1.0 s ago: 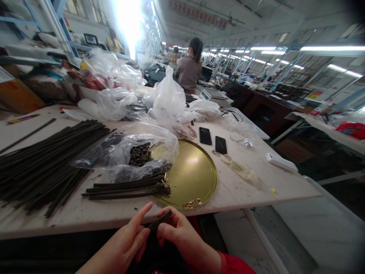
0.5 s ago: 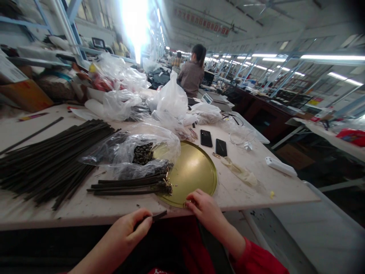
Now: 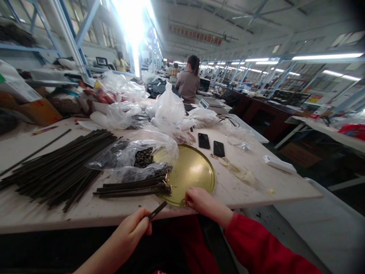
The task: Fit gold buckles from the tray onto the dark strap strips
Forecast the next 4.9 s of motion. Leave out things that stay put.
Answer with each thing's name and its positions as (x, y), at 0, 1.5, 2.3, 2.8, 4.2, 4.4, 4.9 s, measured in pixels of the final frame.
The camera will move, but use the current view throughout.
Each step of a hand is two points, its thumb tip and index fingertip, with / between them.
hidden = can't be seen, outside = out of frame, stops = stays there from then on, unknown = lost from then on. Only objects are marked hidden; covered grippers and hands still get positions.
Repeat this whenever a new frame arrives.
dark strap strip: (153, 215) (138, 200) (137, 210) (140, 207) (140, 222) (140, 226) (142, 226)
gold buckle: (185, 202) (147, 201) (145, 212) (151, 195) (140, 218) (137, 219) (140, 218)
left hand: (150, 218)/(149, 230) (148, 198)/(146, 205) (147, 211)/(145, 215) (139, 209)/(139, 218) (145, 218)/(138, 228) (144, 221)/(139, 228) (143, 222)/(141, 230)
right hand: (191, 200)/(188, 202) (149, 206)/(148, 202) (148, 212)/(147, 211) (153, 195)/(156, 193) (149, 219)/(140, 219) (140, 234)/(142, 229) (147, 220)/(147, 224)

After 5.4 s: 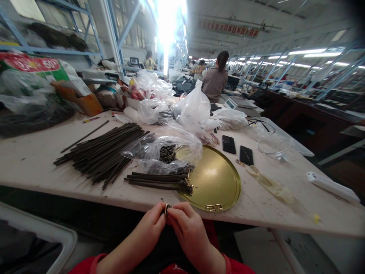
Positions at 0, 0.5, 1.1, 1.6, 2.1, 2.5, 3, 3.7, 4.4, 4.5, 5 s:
dark strap strip: (166, 217) (165, 216) (162, 213) (168, 208) (161, 181) (160, 180) (162, 168) (168, 182) (166, 190) (165, 191) (166, 194)
small dark keeper loop: hidden hidden hidden hidden hidden hidden (167, 166) (172, 181) (168, 189) (167, 190) (169, 194)
left hand: (169, 214)/(173, 216) (165, 216)/(166, 198) (166, 214)/(167, 189) (169, 207)/(174, 208) (161, 177)/(162, 186) (161, 176)/(161, 185) (162, 169)/(162, 174) (168, 183)/(168, 189) (166, 192)/(169, 198) (166, 192)/(170, 197) (166, 196)/(171, 185)
right hand: (171, 217)/(165, 215) (173, 217)/(166, 213) (175, 214)/(168, 209) (168, 195)/(168, 191) (169, 159)/(168, 158) (167, 158)/(166, 157) (168, 163)/(166, 164) (173, 179)/(174, 180) (168, 191)/(170, 190) (167, 192)/(169, 192) (173, 190)/(169, 198)

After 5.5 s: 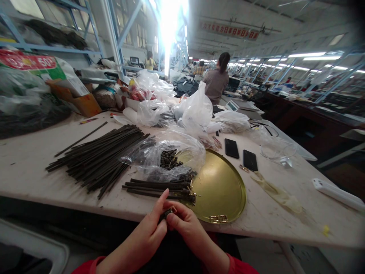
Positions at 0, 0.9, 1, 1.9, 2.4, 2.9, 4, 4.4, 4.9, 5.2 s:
dark strap strip: (163, 216) (173, 230) (174, 233) (174, 238) (176, 242) (176, 245) (172, 245) (172, 242) (173, 264) (172, 226)
gold buckle: (173, 209) (185, 223) (187, 223) (190, 231) (189, 233) (186, 245) (181, 241) (182, 235) hidden hidden
small dark keeper loop: (167, 213) (176, 226) (177, 230) (176, 236) (178, 239) hidden hidden (175, 241) hidden hidden
left hand: (165, 220)/(167, 193) (173, 236)/(172, 232) (176, 231)/(172, 234) (178, 239)/(172, 237) (179, 239)/(174, 246) (179, 249)/(181, 262) (178, 247)/(175, 257) (174, 248)/(171, 257) (172, 273)/outside (167, 223)/(165, 232)
right hand: (167, 217)/(162, 208) (177, 229)/(177, 227) (181, 226)/(179, 226) (178, 233)/(179, 233) (180, 233)/(180, 238) (181, 247)/(174, 235) (176, 257)/(174, 237) (184, 250)/(179, 237) outside/(172, 258) (184, 230)/(179, 222)

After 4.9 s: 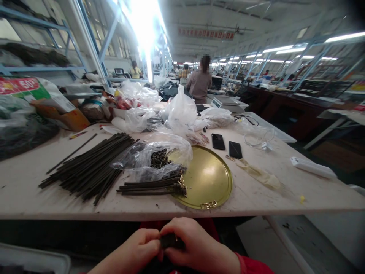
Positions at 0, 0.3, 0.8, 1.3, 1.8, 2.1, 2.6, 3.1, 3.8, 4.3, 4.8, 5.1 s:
dark strap strip: (163, 242) (162, 213) (152, 184) (150, 181) hidden hidden hidden hidden hidden hidden hidden hidden
dark strap strip: hidden hidden hidden hidden (147, 172) (142, 174) (143, 171) (145, 173) (153, 188) (158, 196) (158, 195) (161, 203)
small dark keeper loop: hidden hidden hidden hidden hidden hidden hidden hidden (163, 180) (166, 188) (163, 191) (161, 200)
left hand: (161, 247)/(160, 255) (156, 211)/(156, 219) (110, 158)/(113, 158) (111, 155)/(110, 156) (139, 180)/(147, 172) (145, 174)/(149, 174) (145, 173)/(148, 174) (145, 174)/(147, 179) (153, 191)/(151, 201) (156, 201)/(157, 211) (157, 197)/(159, 207) (160, 205)/(159, 219)
right hand: (169, 250)/(162, 238) (173, 215)/(168, 209) (175, 175)/(172, 173) (176, 177)/(172, 174) (162, 159)/(162, 163) (161, 155)/(160, 156) (162, 156)/(161, 155) (162, 157)/(162, 157) (163, 178)/(167, 184) (166, 186)/(165, 182) (165, 190)/(169, 195) (162, 201)/(165, 199)

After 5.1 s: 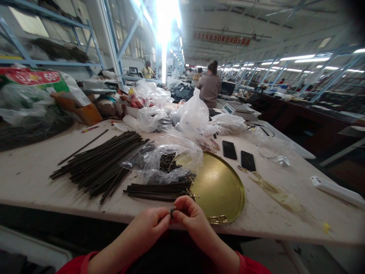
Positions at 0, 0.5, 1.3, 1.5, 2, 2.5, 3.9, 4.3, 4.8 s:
dark strap strip: (171, 214) (179, 219) (183, 208) (175, 209) (167, 212) (168, 212) (170, 216) (173, 217) (174, 215)
small dark keeper loop: (172, 211) (175, 221) hidden hidden hidden hidden hidden hidden hidden
gold buckle: hidden hidden (197, 213) (190, 215) (178, 213) (175, 214) (178, 227) (179, 221) (179, 214)
left hand: (170, 217)/(169, 231) (174, 225)/(178, 215) (188, 213)/(189, 219) (185, 211)/(182, 215) (176, 216)/(172, 223) (175, 214)/(173, 221) (179, 221)/(177, 229) (180, 218)/(176, 229) (175, 220)/(176, 231)
right hand: (173, 213)/(176, 210) (177, 231)/(177, 221) (206, 209)/(202, 211) (189, 207)/(188, 209) (179, 216)/(179, 212) (176, 216)/(178, 215) (180, 221)/(180, 229) (182, 213)/(182, 220) (183, 209)/(183, 208)

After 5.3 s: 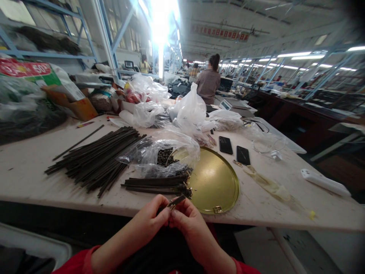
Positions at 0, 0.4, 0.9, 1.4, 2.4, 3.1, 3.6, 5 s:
left hand: (172, 210)/(171, 214) (171, 209)/(175, 215) (172, 206)/(173, 213) (174, 208)/(174, 214) (178, 206)/(171, 213) (169, 219)/(173, 215) (174, 207)/(173, 214) (174, 206)/(168, 214)
right hand: (171, 211)/(172, 207) (171, 216)/(175, 206) (173, 212)/(175, 206) (173, 211)/(175, 207) (177, 202)/(178, 211) (171, 204)/(174, 205) (171, 202)/(173, 204) (177, 208)/(176, 208)

